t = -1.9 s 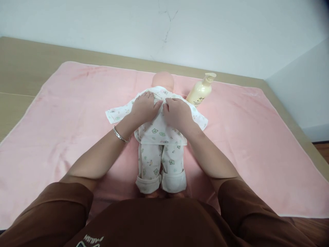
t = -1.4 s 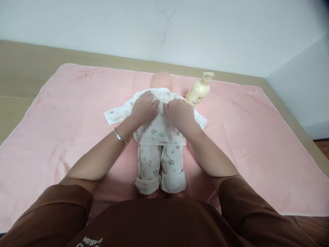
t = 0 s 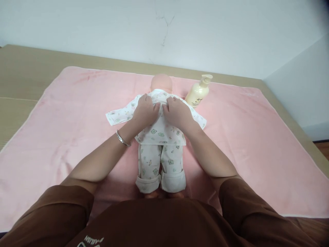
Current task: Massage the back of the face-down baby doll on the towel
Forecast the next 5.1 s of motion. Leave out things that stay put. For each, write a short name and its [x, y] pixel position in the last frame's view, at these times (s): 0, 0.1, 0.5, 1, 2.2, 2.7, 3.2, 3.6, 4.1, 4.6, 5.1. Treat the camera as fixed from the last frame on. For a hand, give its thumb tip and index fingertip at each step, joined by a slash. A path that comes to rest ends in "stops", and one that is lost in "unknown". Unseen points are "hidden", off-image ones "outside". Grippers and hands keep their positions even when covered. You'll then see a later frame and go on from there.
left hand: [156, 104]/[154, 102] [157, 104]/[153, 101] [158, 104]/[153, 99] [158, 104]/[153, 99] [158, 103]/[155, 99] [161, 106]/[155, 99] [154, 99]/[152, 97] [156, 100]/[152, 97] [157, 101]/[157, 100] [159, 102]/[158, 105] [162, 108]/[157, 105]
right hand: [165, 104]/[166, 105] [165, 105]/[166, 106] [164, 103]/[166, 97] [163, 104]/[166, 96] [163, 103]/[167, 98] [164, 100]/[167, 97] [163, 105]/[166, 107] [162, 102]/[167, 94] [164, 105]/[167, 108] [164, 104]/[169, 105] [165, 101]/[168, 99]

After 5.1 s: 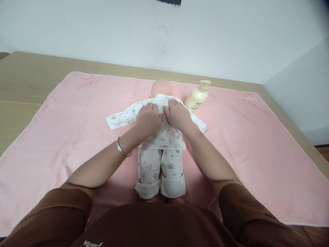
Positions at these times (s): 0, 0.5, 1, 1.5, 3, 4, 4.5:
left hand: [162, 112]/[157, 110] [158, 105]/[154, 103] [159, 112]/[158, 107] [159, 109]/[159, 101] [146, 94]/[144, 104] [147, 91]/[146, 101] [173, 76]/[185, 82]
right hand: [166, 106]/[168, 104] [164, 109]/[168, 113] [166, 107]/[168, 99] [165, 109]/[164, 102] [161, 108]/[159, 95] [171, 113]/[169, 111] [205, 90]/[205, 72]

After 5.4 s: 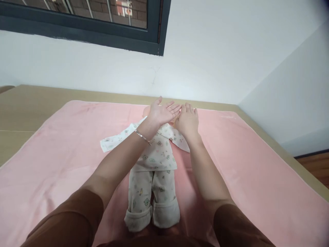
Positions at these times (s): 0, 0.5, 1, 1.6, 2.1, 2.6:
left hand: [164, 98]/[173, 101] [124, 103]/[136, 97] [127, 108]/[140, 101] [133, 112]/[156, 105] [154, 130]/[163, 113] [122, 106]/[157, 105]
right hand: [180, 116]/[183, 106] [178, 119]/[184, 106] [177, 117]/[179, 103] [121, 164]/[130, 125] [145, 143]/[142, 112] [118, 168]/[126, 124]

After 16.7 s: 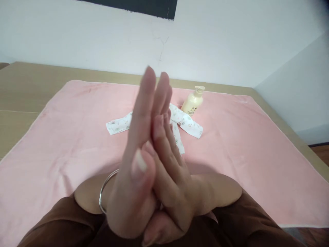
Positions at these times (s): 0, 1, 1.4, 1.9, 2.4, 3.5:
right hand: [117, 240]/[146, 150] [153, 124]/[141, 120] [158, 114]/[155, 106] [157, 115]/[159, 104] [158, 113]/[163, 102] [161, 116]/[160, 108]

